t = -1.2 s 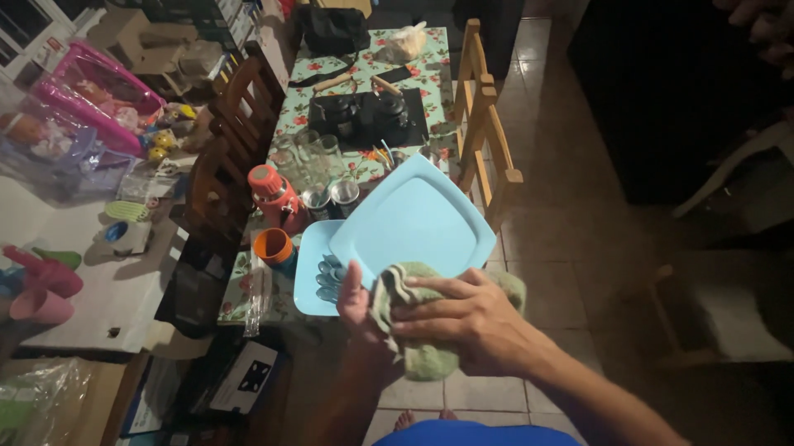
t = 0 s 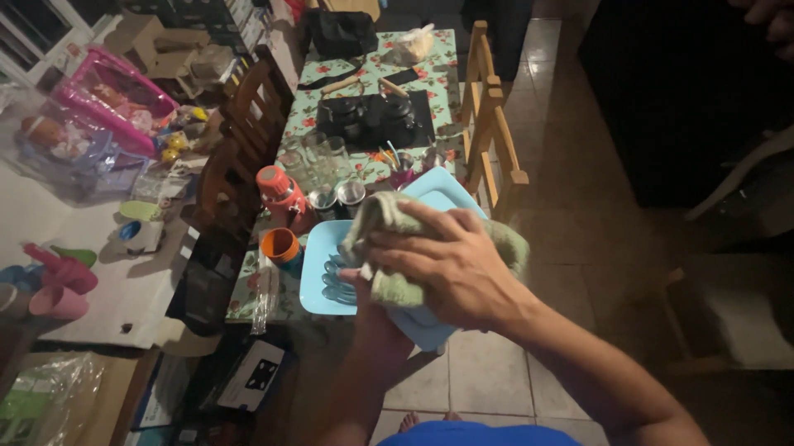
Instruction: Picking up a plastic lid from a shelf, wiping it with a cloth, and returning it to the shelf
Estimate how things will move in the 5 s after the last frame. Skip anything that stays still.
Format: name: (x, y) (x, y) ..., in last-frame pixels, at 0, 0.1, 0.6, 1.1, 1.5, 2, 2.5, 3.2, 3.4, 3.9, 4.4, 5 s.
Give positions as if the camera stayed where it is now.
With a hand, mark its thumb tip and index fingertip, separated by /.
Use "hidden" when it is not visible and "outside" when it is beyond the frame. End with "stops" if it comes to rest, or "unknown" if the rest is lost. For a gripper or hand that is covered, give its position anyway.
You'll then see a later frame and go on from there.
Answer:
light blue square plastic lid: (424, 258) (423, 260) (426, 257) (419, 243) (427, 255) (441, 230) (413, 233) (397, 231) (396, 241) (400, 247) (410, 225) (409, 246)
green cloth: (422, 248) (432, 232) (506, 255) (543, 267) (465, 220) (430, 291) (482, 263) (471, 251) (464, 263) (455, 263) (453, 260) hidden
left hand: (349, 267)/(408, 233) (344, 273)/(414, 238) (346, 268)/(411, 233) (339, 255)/(398, 226) (360, 248)/(421, 228) (366, 257)/(433, 244) (359, 221)/(391, 209) (353, 234)/(371, 223) (356, 246)/(375, 236) (361, 254)/(382, 242) (356, 221)/(384, 212) (345, 224)/(388, 217)
right hand: (421, 272)/(369, 253) (432, 259)/(387, 233) (494, 276)/(470, 228) (533, 277)/(515, 226) (440, 247)/(438, 177) (423, 317)/(387, 288) (473, 283)/(468, 279) (467, 250)/(467, 232) (456, 261)/(463, 244) (440, 264)/(448, 242) (476, 206)/(462, 198) (458, 231)/(456, 205)

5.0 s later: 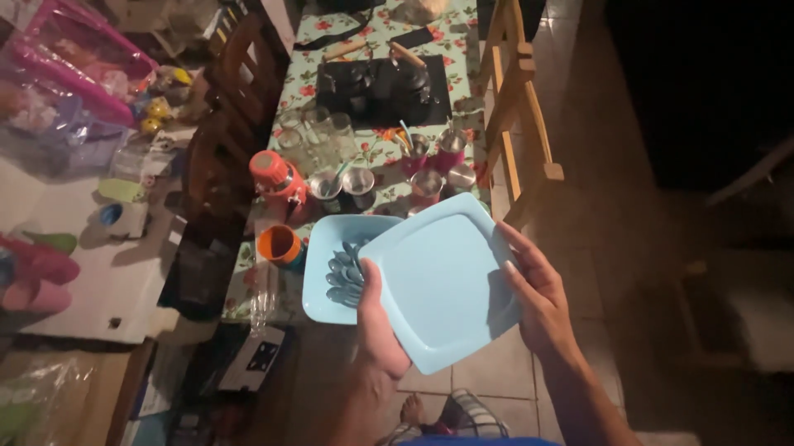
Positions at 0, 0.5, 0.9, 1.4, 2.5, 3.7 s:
light blue square plastic lid: (442, 281) (472, 270) (460, 310) outside outside hidden
left hand: (365, 259)/(415, 239) (410, 285)/(403, 249) (402, 353)/(375, 330) outside outside unknown
right hand: (505, 264)/(500, 227) (538, 251)/(530, 207) (526, 278)/(507, 228) (408, 401)/(369, 337) outside unknown

